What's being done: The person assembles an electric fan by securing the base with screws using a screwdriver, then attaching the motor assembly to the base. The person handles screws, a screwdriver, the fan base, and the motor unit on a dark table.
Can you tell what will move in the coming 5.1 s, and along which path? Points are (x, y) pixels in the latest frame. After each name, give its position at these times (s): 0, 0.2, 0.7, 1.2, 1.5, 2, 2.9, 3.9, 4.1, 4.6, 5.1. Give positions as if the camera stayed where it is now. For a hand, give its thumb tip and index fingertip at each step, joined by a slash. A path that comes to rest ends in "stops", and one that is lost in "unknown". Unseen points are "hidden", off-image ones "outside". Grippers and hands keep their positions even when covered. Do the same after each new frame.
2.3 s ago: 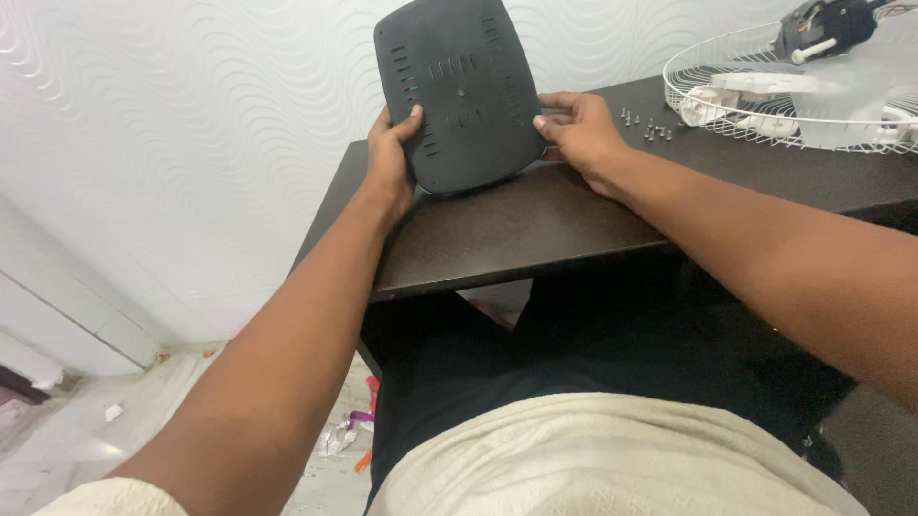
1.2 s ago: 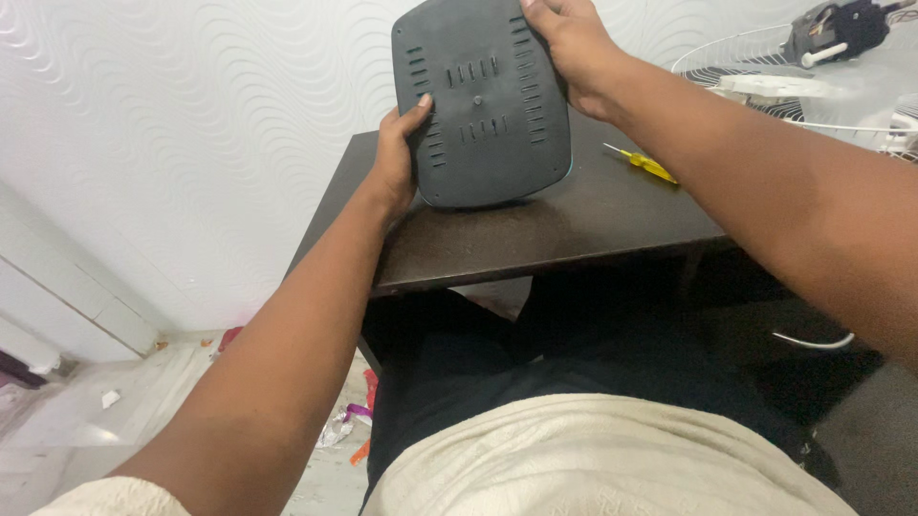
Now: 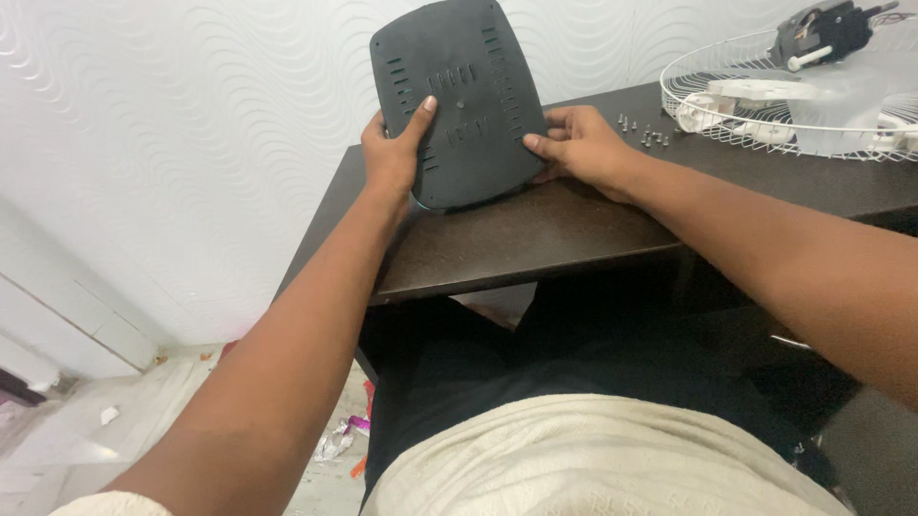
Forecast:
teal fan base with black bottom plate: (459, 105) (470, 101) (485, 86) (482, 87) (467, 101) (499, 97) (467, 96) (459, 92) (466, 92) (477, 95) (453, 79)
small silver screw: hidden hidden hidden hidden hidden hidden hidden (631, 108) (596, 125) (482, 181) (486, 173)
left hand: (431, 102)/(425, 110) (452, 123)/(443, 113) (483, 177)/(408, 88) (472, 160)/(436, 112) (437, 102)/(416, 93) (471, 127)/(412, 61) (436, 80)/(391, 48) (443, 108)/(391, 65) (457, 134)/(402, 90) (476, 171)/(454, 150) (449, 139)/(436, 137)
right hand: (528, 138)/(522, 130) (536, 130)/(530, 124) (550, 117)/(556, 121) (545, 124)/(549, 123) (537, 135)/(543, 121) (562, 75)/(573, 20) (647, 87)/(641, 77) (631, 107)/(636, 96) (573, 103)/(577, 94) (487, 187)/(489, 177) (495, 178)/(488, 166)

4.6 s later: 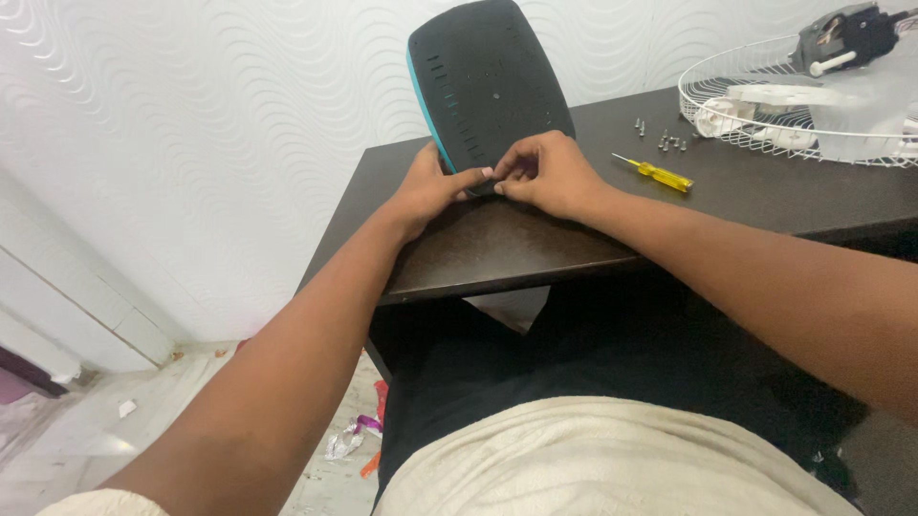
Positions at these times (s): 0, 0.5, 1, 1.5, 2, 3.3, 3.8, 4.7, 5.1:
teal fan base with black bottom plate: (491, 96) (467, 81) (479, 90) (487, 93) (486, 95) (482, 95) stops
yellow screwdriver: (657, 173) (657, 173) (657, 173) (657, 173) (657, 173) (657, 173) (629, 164) (547, 150) (547, 161)
left hand: (489, 172)/(468, 151) (463, 140)/(449, 139) (464, 157)/(451, 137) (475, 159)/(458, 134) (478, 158)/(456, 135) (479, 156)/(455, 136) (475, 160)/(448, 138) (478, 155)/(455, 127) (474, 154)/(452, 132)
right hand: (500, 188)/(502, 178) (508, 179)/(501, 167) (501, 176)/(498, 166) (502, 175)/(502, 166) (498, 179)/(500, 172) (528, 171)/(532, 150) (628, 175)/(635, 158) (542, 157)/(534, 143) (541, 167)/(532, 150)

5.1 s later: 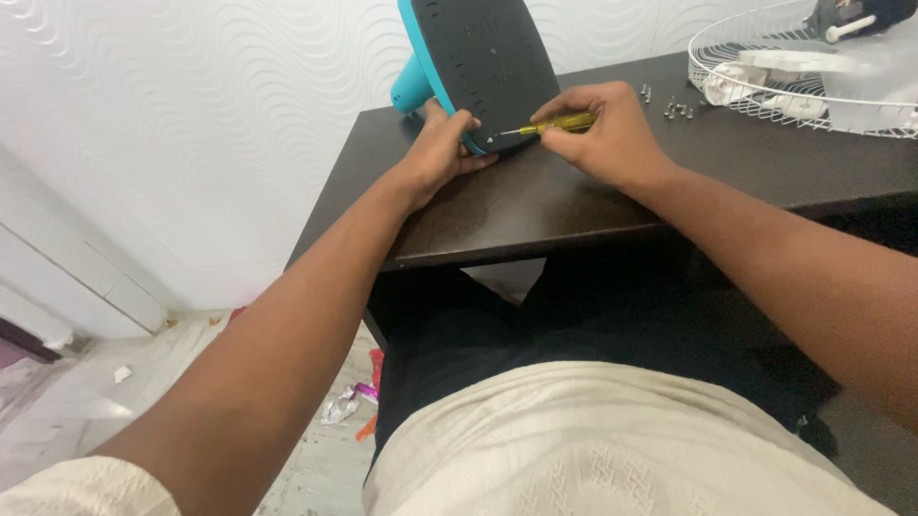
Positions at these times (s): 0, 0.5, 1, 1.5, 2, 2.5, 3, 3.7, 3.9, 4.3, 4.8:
yellow screwdriver: (554, 125) (550, 132) (549, 129) (548, 131) (544, 130) (541, 136) (529, 122) (520, 115) (510, 125) (501, 133) (489, 143)
small silver screw: (491, 139) (492, 141) (489, 141) (488, 139) (488, 140) (487, 141) (489, 141) (486, 141) (485, 141) (479, 145) (471, 154)
right hand: (546, 134)/(536, 117) (548, 141)/(536, 127) (531, 139)/(540, 124) (530, 131)/(550, 130) (526, 138)/(548, 123) (532, 153)/(549, 120) (519, 136)/(534, 112) (508, 134)/(529, 117) (511, 133)/(529, 115) (502, 132)/(528, 122) (506, 145)/(507, 135)

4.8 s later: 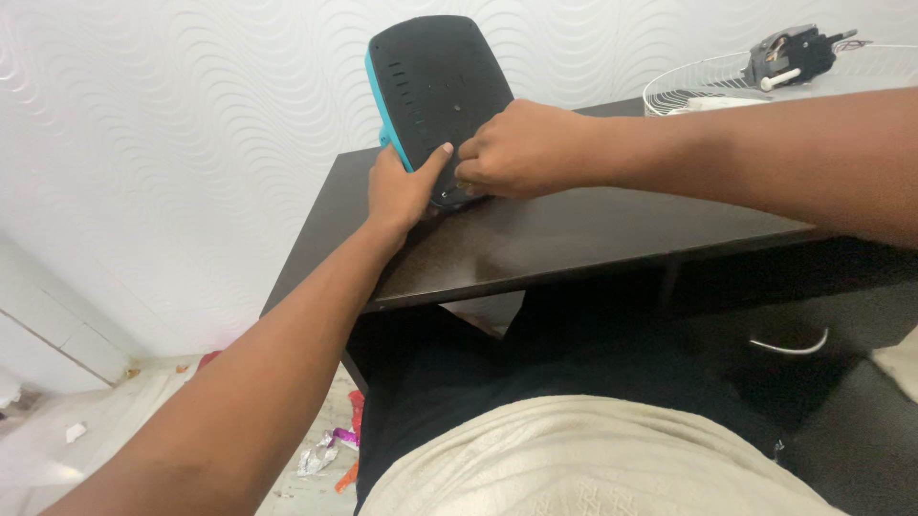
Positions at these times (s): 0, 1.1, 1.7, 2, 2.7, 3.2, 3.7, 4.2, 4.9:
teal fan base with black bottom plate: (443, 107) (443, 109) (445, 110) (451, 108) (450, 108) (447, 106) (444, 107) (417, 108) (411, 107)
yellow screwdriver: (463, 183) hidden hidden (537, 181) (592, 196) stops
small silver screw: hidden hidden hidden hidden (613, 130) (608, 132) (552, 148) (481, 168) (483, 164)
left hand: (448, 149)/(431, 154) (445, 151)/(432, 159) (448, 148)/(432, 156) (449, 146)/(433, 149) (440, 140)/(424, 145) (446, 151)/(424, 142) (445, 151)/(426, 141) (393, 132)/(390, 143) (384, 129)/(385, 139)
right hand: (479, 186)/(480, 177) (456, 191)/(482, 190) (463, 185)/(485, 192) (508, 189)/(527, 187) (619, 113)/(618, 107) (619, 139)/(616, 128) (589, 137)/(593, 126) (485, 175)/(485, 151) (486, 167)/(501, 169)

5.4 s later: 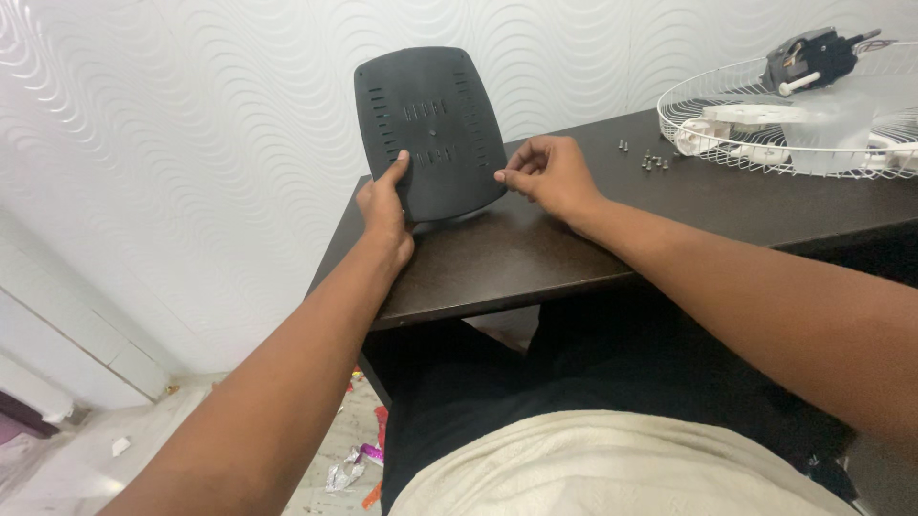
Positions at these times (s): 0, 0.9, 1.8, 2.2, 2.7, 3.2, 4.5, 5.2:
yellow screwdriver: (600, 211) (600, 211) (600, 211) (600, 211) (583, 206) (553, 160) (525, 177) (528, 162)
small silver screw: (498, 172) (501, 189) (501, 193) (499, 197) (501, 191) stops
right hand: (498, 176)/(510, 175) (509, 194)/(509, 184) (506, 194)/(502, 184) (501, 198)/(509, 186) (589, 213)/(600, 201) (540, 164)/(544, 158) (529, 192)/(533, 158) (526, 176)/(547, 160)

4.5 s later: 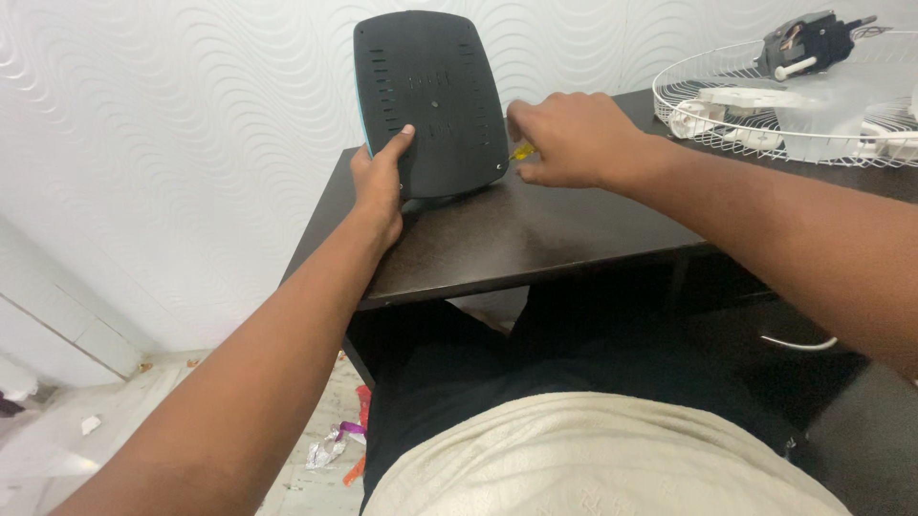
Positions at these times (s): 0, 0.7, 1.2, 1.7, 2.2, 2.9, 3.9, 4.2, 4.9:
left hand: (408, 131)/(398, 138) (411, 132)/(401, 136) (411, 133)/(401, 140) (412, 132)/(400, 141) (426, 138)/(409, 142) (430, 140)/(412, 146) (430, 142)/(412, 152) (431, 141)/(407, 152) (429, 142)/(415, 149)
right hand: (524, 170)/(528, 135) (521, 154)/(543, 138) (515, 153)/(547, 143) (511, 159)/(541, 145) (514, 157)/(543, 150) (511, 162)/(536, 151) (530, 155)/(515, 147) (518, 155)/(532, 146) (521, 155)/(534, 153)

